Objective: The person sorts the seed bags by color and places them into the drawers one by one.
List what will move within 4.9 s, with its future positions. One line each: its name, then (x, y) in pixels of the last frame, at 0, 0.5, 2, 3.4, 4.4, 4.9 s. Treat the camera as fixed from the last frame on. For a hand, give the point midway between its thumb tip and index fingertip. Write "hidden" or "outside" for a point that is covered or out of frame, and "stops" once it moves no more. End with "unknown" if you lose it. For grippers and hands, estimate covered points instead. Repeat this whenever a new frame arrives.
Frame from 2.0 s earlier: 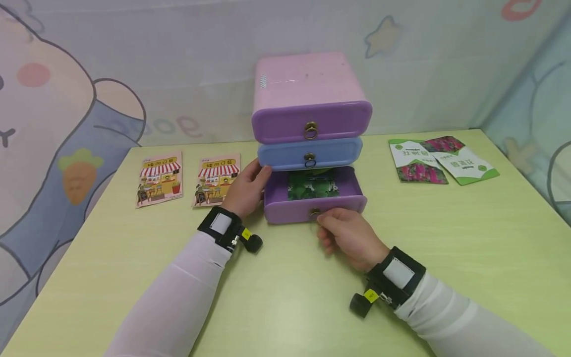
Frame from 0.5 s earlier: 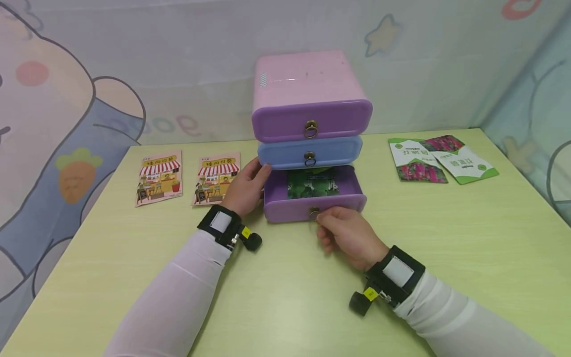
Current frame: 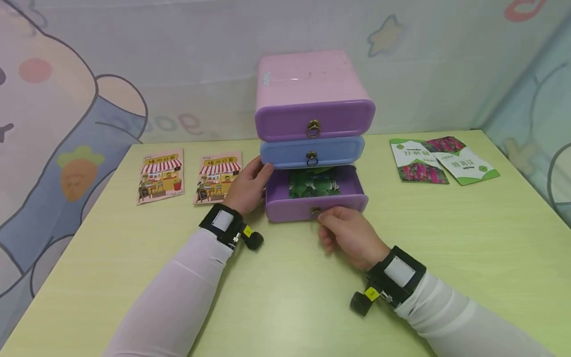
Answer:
light purple drawer: (317, 204) (317, 205) (314, 205) (315, 212) (314, 200) (311, 192)
right hand: (324, 218) (324, 218) (323, 221) (325, 229) (324, 217) (321, 206)

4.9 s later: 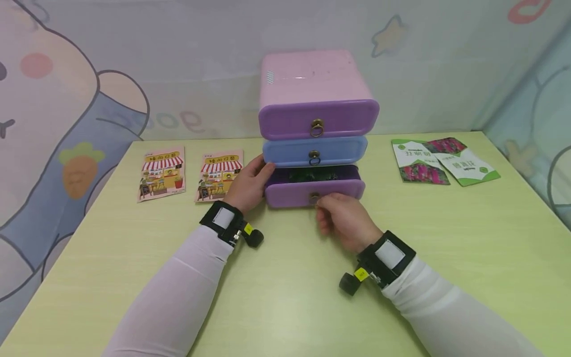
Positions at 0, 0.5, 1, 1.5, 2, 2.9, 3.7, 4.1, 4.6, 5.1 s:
light purple drawer: (315, 191) (315, 186) (314, 183) (314, 178) (312, 173) (305, 174) stops
right hand: (323, 206) (320, 198) (318, 194) (317, 191) (314, 187) (314, 191) (315, 168) stops

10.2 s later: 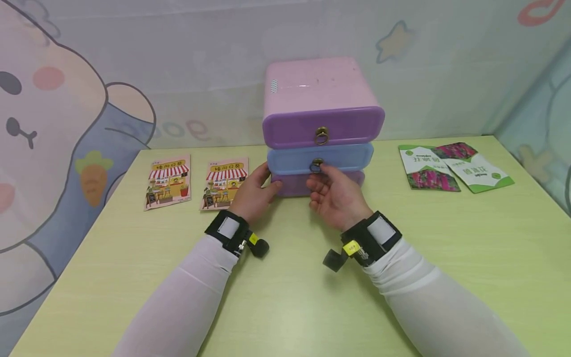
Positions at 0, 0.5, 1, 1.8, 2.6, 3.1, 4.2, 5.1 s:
blue drawer: (319, 159) (320, 159) (320, 159) (321, 160) (321, 164) (321, 168) (325, 176) (325, 186)
left hand: (288, 170) (287, 170) (287, 170) (287, 170) (276, 157) stops
right hand: (324, 169) (325, 168) (321, 168) (323, 172) (324, 177) (326, 184) (333, 200) (333, 218)

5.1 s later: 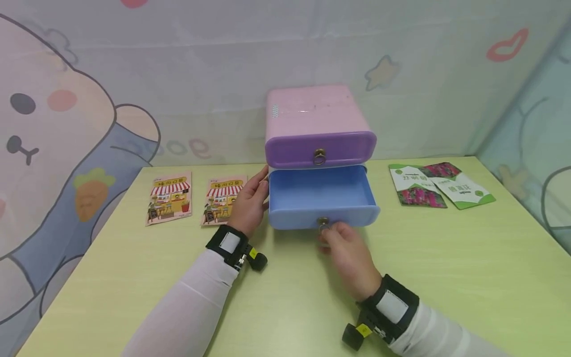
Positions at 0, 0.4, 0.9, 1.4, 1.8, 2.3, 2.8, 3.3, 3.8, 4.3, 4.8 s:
white, green and magenta seed bag: (417, 185) (417, 185) (417, 185) (417, 185) (417, 185) (417, 185) (412, 183) (403, 189) (408, 195) (405, 202) (404, 199)
right hand: (329, 231) (330, 240) (329, 242) (327, 251) (370, 235) (410, 178) (392, 194) (400, 195) (406, 207) (406, 214) (418, 186)

